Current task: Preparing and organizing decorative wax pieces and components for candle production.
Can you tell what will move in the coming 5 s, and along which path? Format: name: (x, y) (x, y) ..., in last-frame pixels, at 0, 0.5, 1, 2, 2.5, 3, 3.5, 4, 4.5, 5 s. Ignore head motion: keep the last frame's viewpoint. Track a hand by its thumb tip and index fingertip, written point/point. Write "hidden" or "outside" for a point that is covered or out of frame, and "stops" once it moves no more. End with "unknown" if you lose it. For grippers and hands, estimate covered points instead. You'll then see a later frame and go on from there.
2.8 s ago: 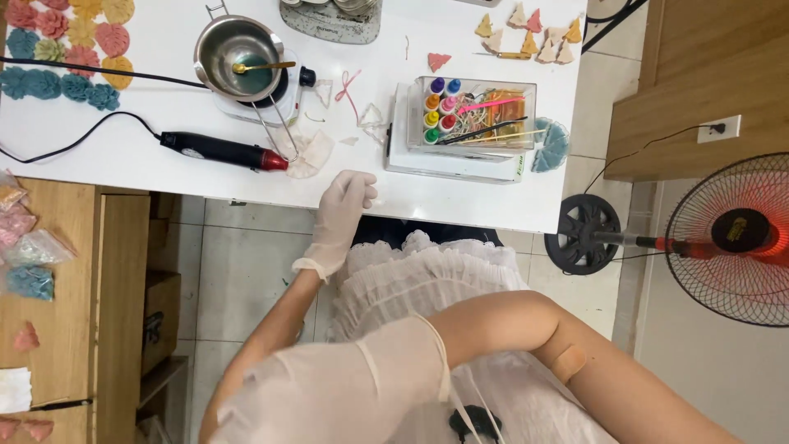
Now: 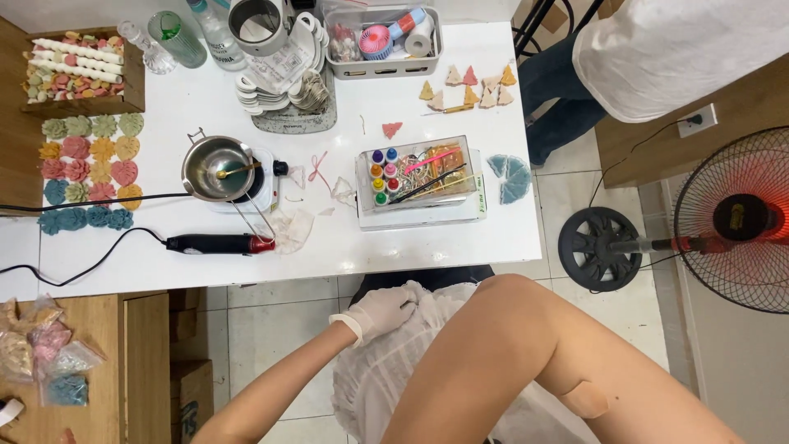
short wick piece: hidden hidden hidden (398, 158) (398, 158) (398, 158) (398, 158) (398, 158) (399, 160) (426, 167)
left hand: (411, 307)/(412, 309) (412, 306)/(413, 307) (396, 291)/(402, 293) (311, 215)/(301, 211) (352, 205)/(348, 195) (358, 155)/(355, 138) (367, 140)/(357, 135) (353, 121)/(349, 120) (366, 148)/(362, 146) (347, 114)/(349, 105)

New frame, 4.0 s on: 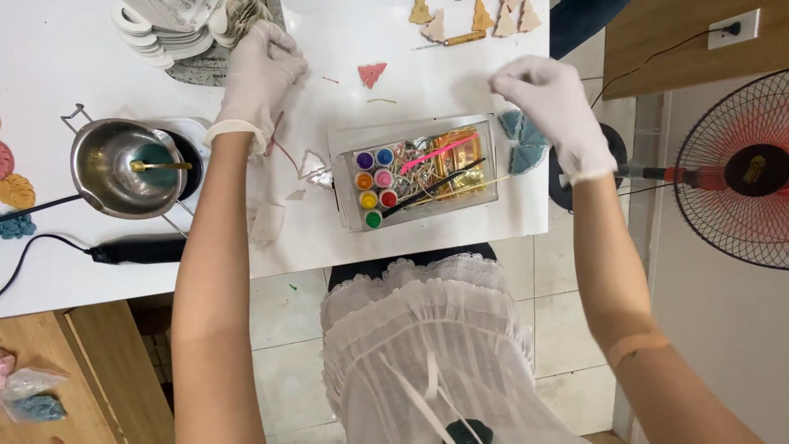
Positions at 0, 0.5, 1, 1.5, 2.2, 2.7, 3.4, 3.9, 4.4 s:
pink looped wick string: (277, 138) (277, 138) (277, 138) (277, 138) (277, 138) (325, 146) (456, 166) (488, 184) hidden
short wick piece: (381, 101) (377, 104) (420, 133) (490, 181) hidden hidden hidden hidden hidden
left hand: (304, 50)/(298, 49) (327, 79)/(322, 77) (295, 49)/(296, 33) (415, 189)/(424, 171) (273, 160)/(254, 153) (274, 133)/(266, 124) (429, 175)/(419, 185) (473, 266)/(478, 242) (429, 270)/(419, 242)
right hand: (499, 88)/(495, 87) (394, 107)/(398, 96) (419, 67)/(432, 63) (497, 183)/(502, 175) (503, 224)/(505, 211) (568, 237)/(578, 228) (559, 216)/(566, 213) (510, 192)/(514, 182) (420, 204)/(420, 187)

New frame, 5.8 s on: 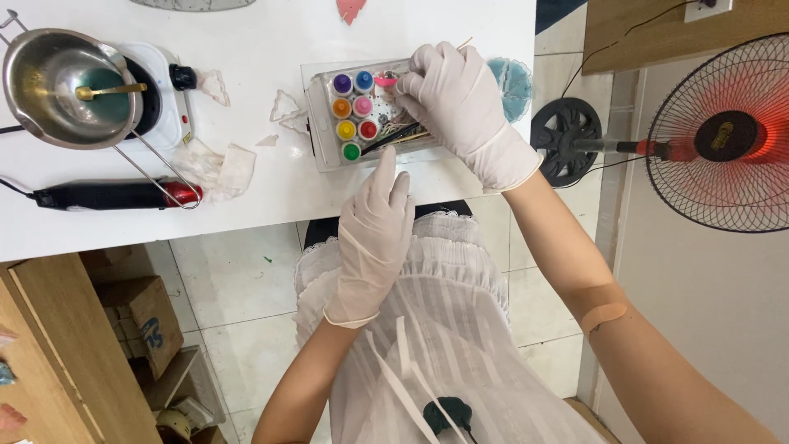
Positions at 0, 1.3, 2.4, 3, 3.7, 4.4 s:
blue wax tree in clear mold: (517, 74) (517, 74) (517, 74) (517, 74) (513, 57) (569, 86)
left hand: (407, 197)/(398, 172) (413, 126)/(407, 106) (449, 203)/(442, 200) (465, 226)/(448, 171) (502, 219)/(513, 181) (528, 175)/(491, 75)
right hand: (401, 99)/(411, 91) (421, 129)/(422, 91) (461, 191)/(468, 175) (492, 190)/(496, 186) (524, 40)/(529, 36) (594, 67)/(613, 46)

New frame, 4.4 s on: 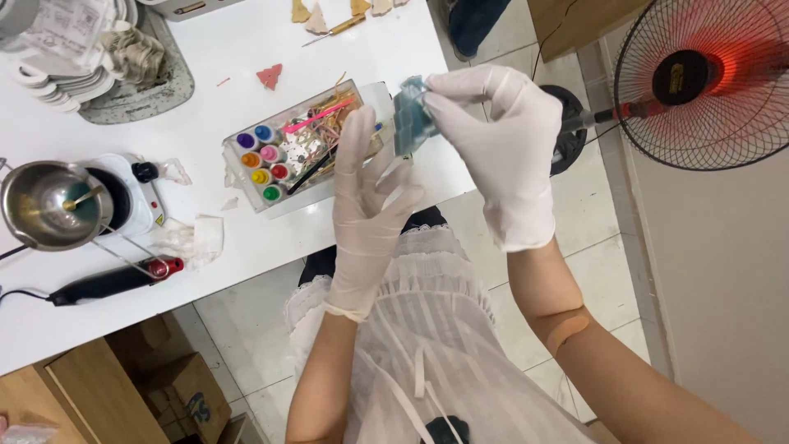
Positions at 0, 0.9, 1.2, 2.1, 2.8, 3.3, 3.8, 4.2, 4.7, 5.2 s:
blue wax tree in clear mold: (413, 117) (244, 317) (234, 319) (238, 351) (252, 345) (260, 336) (265, 331) (271, 326) (269, 327) (256, 331)
left hand: (414, 194)/(356, 121) (220, 315)/(239, 242) (246, 321)/(238, 251) (226, 356)/(253, 272) (245, 341)/(257, 270) (263, 321)/(260, 266) (272, 316)/(264, 267) (276, 317)/(269, 263) (271, 313)/(277, 260) (240, 323)/(268, 254)
right hand: (431, 97)/(439, 78) (306, 318)/(291, 321) (293, 326)/(276, 345) (294, 332)/(251, 364) (308, 320)/(271, 353) (309, 316)/(280, 345) (297, 313)/(273, 343) (310, 306)/(289, 333) (311, 318)/(279, 337) (293, 349)/(276, 348)

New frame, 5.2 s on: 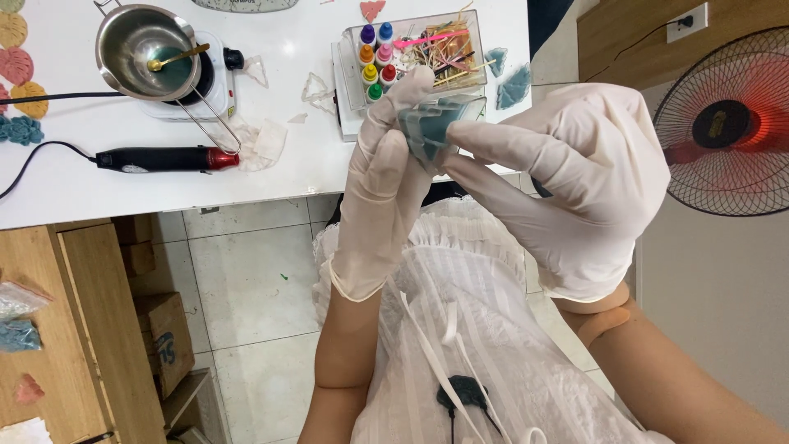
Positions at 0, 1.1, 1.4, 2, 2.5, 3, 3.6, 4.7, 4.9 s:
blue wax tree in clear mold: hidden hidden hidden (511, 119) (506, 152) (550, 103) (562, 24) (529, 63) (529, 63)
left hand: (394, 141)/(420, 97) (430, 138)/(437, 106) (422, 148)/(440, 105) (398, 115)/(449, 104) (424, 131)/(454, 155) (415, 144)/(455, 170) (412, 171)/(431, 190) (407, 176)/(420, 185) (401, 182)/(415, 189)
right hand: (454, 163)/(471, 130) (468, 140)/(473, 143) (462, 147)/(472, 142) (458, 167)/(495, 78) (457, 217)/(453, 137) (476, 184)/(488, 132) (511, 72)/(529, 49) (492, 87)/(509, 48) (495, 90)/(497, 65)

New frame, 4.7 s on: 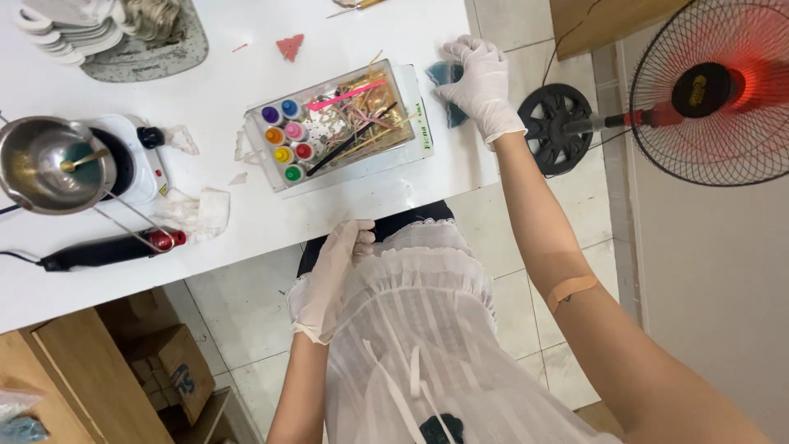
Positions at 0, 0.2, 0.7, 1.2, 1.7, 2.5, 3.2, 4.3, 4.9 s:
small blue wax tree: (438, 74) (443, 73) (405, 182) (346, 263) (331, 260) (326, 258) (332, 257) stops
bright pink plastic tool: (345, 95) (345, 95) (345, 95) (345, 95) (345, 95) (346, 81) (302, 114) stops
left hand: (352, 223)/(369, 225) (348, 229)/(366, 230) (348, 214)/(378, 188) (330, 233)/(355, 218) (318, 232)/(342, 217) (317, 231)/(339, 218) (321, 231)/(343, 221) stops
right hand: (439, 91)/(449, 45) (443, 92)/(442, 63) (416, 187)/(418, 154) (361, 129)/(349, 104) (368, 124)/(367, 109) (390, 75)/(397, 81) (412, 117)/(406, 109) (366, 123)/(364, 115) (357, 148)/(348, 136)

